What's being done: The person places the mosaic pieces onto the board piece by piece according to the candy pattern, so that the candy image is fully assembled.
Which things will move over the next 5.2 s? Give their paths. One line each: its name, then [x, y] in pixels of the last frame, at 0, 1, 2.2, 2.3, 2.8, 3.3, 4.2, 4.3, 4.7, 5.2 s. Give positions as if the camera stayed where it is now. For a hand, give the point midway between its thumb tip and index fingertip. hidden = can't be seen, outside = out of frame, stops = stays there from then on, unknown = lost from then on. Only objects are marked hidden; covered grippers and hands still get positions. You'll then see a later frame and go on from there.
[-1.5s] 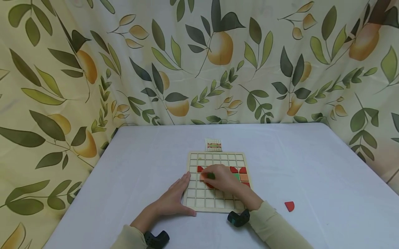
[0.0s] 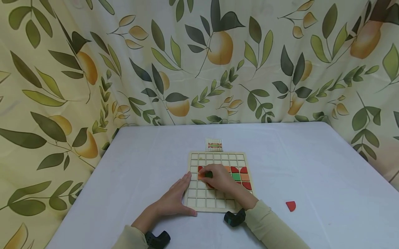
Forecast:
red quarter-circle mosaic tile: [291, 205] [291, 205] [291, 205] [291, 205] [291, 205] [290, 205] [282, 203] [283, 202] [282, 202] [277, 200]
right hand: [207, 176] [220, 181] [264, 190] [269, 191] [287, 201] [293, 206] [287, 202] [287, 203] [286, 202] [282, 199]

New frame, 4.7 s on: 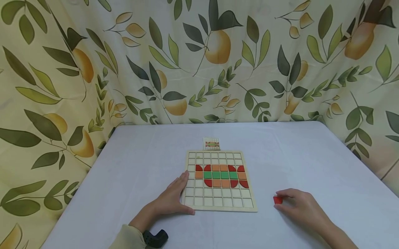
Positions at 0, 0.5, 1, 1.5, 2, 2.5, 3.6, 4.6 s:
red quarter-circle mosaic tile: [278, 200] [273, 198] [251, 192] [230, 188] [212, 184] [204, 184] [199, 184] [199, 183]
right hand: [283, 200] [278, 197] [256, 192] [234, 188] [217, 185] [207, 184] stops

